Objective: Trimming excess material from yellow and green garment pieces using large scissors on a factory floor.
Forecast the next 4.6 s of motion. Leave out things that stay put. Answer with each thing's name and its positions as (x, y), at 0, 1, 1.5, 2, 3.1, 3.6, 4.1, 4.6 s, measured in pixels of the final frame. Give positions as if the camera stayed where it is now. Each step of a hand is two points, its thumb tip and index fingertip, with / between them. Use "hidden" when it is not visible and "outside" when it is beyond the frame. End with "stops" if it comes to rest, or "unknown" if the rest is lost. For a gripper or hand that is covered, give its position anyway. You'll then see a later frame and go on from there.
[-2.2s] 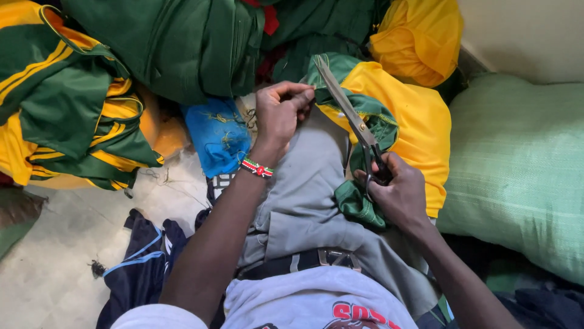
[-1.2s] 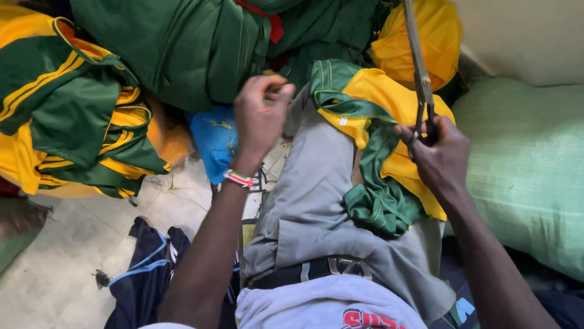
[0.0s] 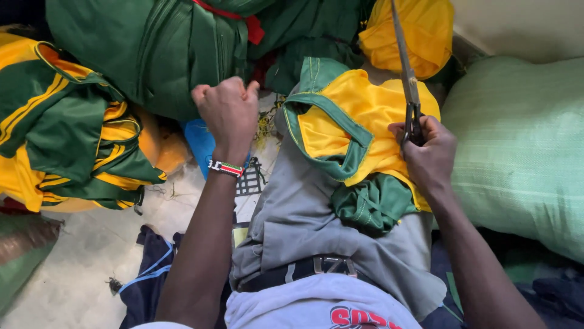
large black-handled scissors: (411, 84) (398, 82) (403, 78) (383, 80) (408, 76) (404, 72) (409, 73) (400, 70)
left hand: (256, 85)/(245, 101) (349, 138)/(354, 139) (340, 122)/(345, 114) (361, 121)/(368, 117) (358, 116)/(358, 113) (349, 103)/(356, 106) (361, 113)/(363, 112) (359, 112)/(360, 117)
right hand: (392, 131)/(401, 131) (389, 129)/(398, 132) (389, 126)/(398, 131) (363, 135)/(385, 132) (382, 122)/(390, 117) (380, 121)/(388, 116) (375, 120)/(387, 117) (374, 116)/(381, 117)

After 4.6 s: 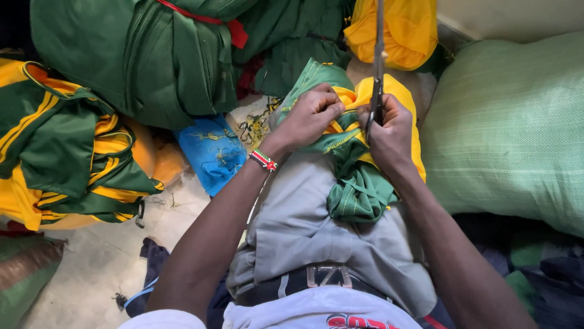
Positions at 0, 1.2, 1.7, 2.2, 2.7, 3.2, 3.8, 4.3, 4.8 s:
large black-handled scissors: (379, 64) (388, 63) (412, 140) (407, 133) (377, 67) (359, 96) (349, 91) stops
yellow and green jersey: (356, 137) (362, 141) (367, 141) (368, 141) (360, 138) stops
left hand: (342, 110)/(343, 115) (341, 100)/(342, 104) (336, 100)/(339, 101) (331, 98)/(336, 97) (285, 91)/(285, 59) (293, 96)/(302, 102) (338, 137)/(335, 127) (337, 127)/(335, 121) (330, 116)/(334, 122)
right hand: (358, 112)/(365, 113) (370, 121)/(395, 114) (443, 180)/(459, 172) (440, 167)/(449, 162) (366, 121)/(382, 121) (344, 149)/(361, 146) (341, 148)/(354, 147) (346, 147)/(354, 147) (340, 146)/(356, 146)

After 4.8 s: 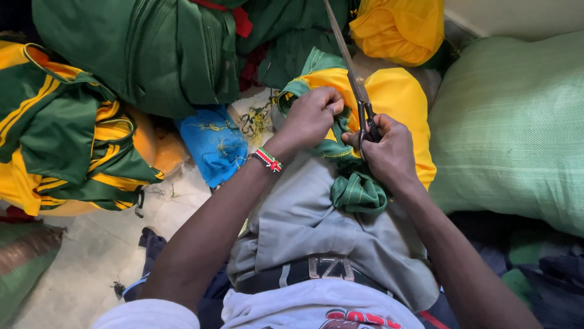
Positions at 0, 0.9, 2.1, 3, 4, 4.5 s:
large black-handled scissors: (357, 84) (347, 93) (402, 129) (406, 134) (406, 140) (399, 137)
left hand: (336, 107)/(339, 114) (294, 77)/(283, 63) (317, 97)/(321, 102) (317, 96)/(321, 98) (329, 100)/(328, 101) (324, 103)/(327, 102)
right hand: (345, 137)/(361, 138) (343, 152)/(358, 147) (407, 173)/(444, 171) (414, 179)/(455, 172) (416, 182)/(455, 179) (410, 177)/(445, 172)

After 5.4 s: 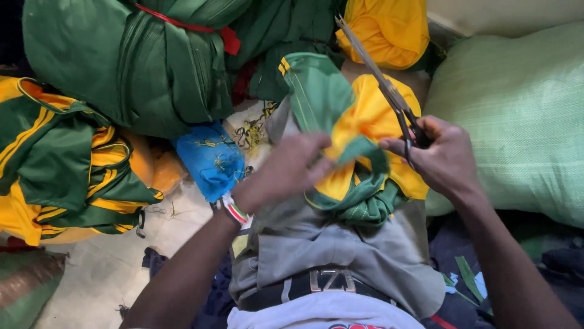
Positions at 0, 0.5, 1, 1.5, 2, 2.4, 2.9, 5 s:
large black-handled scissors: (388, 90) (364, 77) (407, 67) (389, 72) (383, 71) (394, 73) (383, 72) hidden
yellow and green jersey: (356, 139) (365, 147) (370, 147) (360, 154) (360, 149) (366, 146) (361, 148) (466, 5)
left hand: (327, 162)/(328, 149) (329, 80)/(331, 79) (333, 67)/(329, 57) (300, 148)/(301, 147) (300, 89)/(300, 104) (319, 82)/(330, 64) (297, 113)/(276, 78) (354, 3)/outside
right hand: (383, 147)/(407, 147) (352, 127)/(370, 130) (377, 112)/(389, 120) (364, 119)/(377, 127) stops

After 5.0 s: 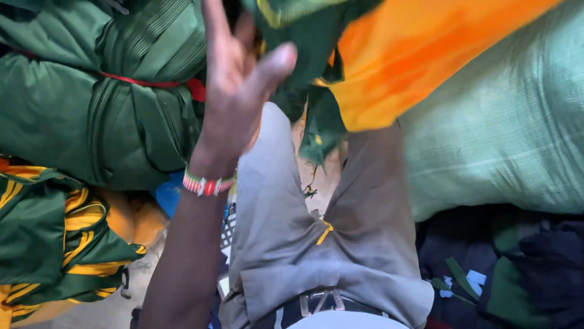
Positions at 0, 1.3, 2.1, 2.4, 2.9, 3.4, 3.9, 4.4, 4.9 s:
large black-handled scissors: hidden (428, 168) (432, 204) (432, 215) (428, 207) (433, 204) (426, 201) (418, 197) (417, 160)
yellow and green jersey: (383, 50) (342, 146) (346, 147) (347, 146) (346, 147) (345, 146) (345, 146) (346, 143) (354, 147)
left hand: (291, 62)/outside (257, 166)/(250, 134) (368, 176)/(374, 173) (369, 172)/(370, 170) (370, 175)/(372, 169) (360, 166)/(363, 165) (362, 165)/(365, 165) (360, 165)/(364, 165) (306, 145)/(309, 144)

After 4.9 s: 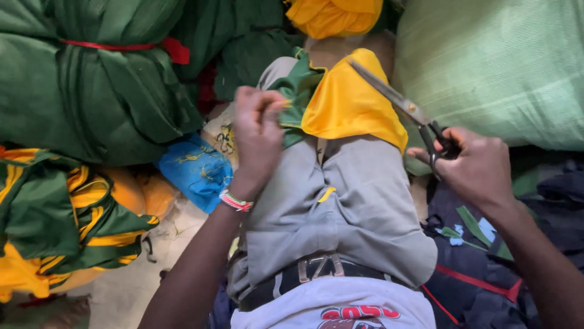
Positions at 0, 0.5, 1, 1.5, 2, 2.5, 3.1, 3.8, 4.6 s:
large black-handled scissors: (412, 110) (381, 68) (418, 102) (429, 146) (421, 134) (388, 83) (388, 157) (354, 94) (351, 93)
yellow and green jersey: (333, 102) (315, 105) (328, 98) (327, 104) (325, 105) (318, 105) (315, 107) (314, 107) (306, 108)
left hand: (279, 106)/(281, 105) (217, 132)/(215, 143) (366, 140)/(372, 118) (357, 135)/(360, 132) (349, 127)/(352, 123) (230, 103)/(218, 126) (231, 111)/(237, 105) (249, 94)/(243, 91) (292, 127)/(289, 131)
right hand: (413, 155)/(444, 156) (379, 123)/(395, 115) (396, 159)/(409, 148) (425, 193)/(449, 186) (416, 178)/(435, 169) (387, 134)/(401, 126) (393, 206)/(401, 197) (353, 143)/(370, 144) (351, 137)/(370, 139)

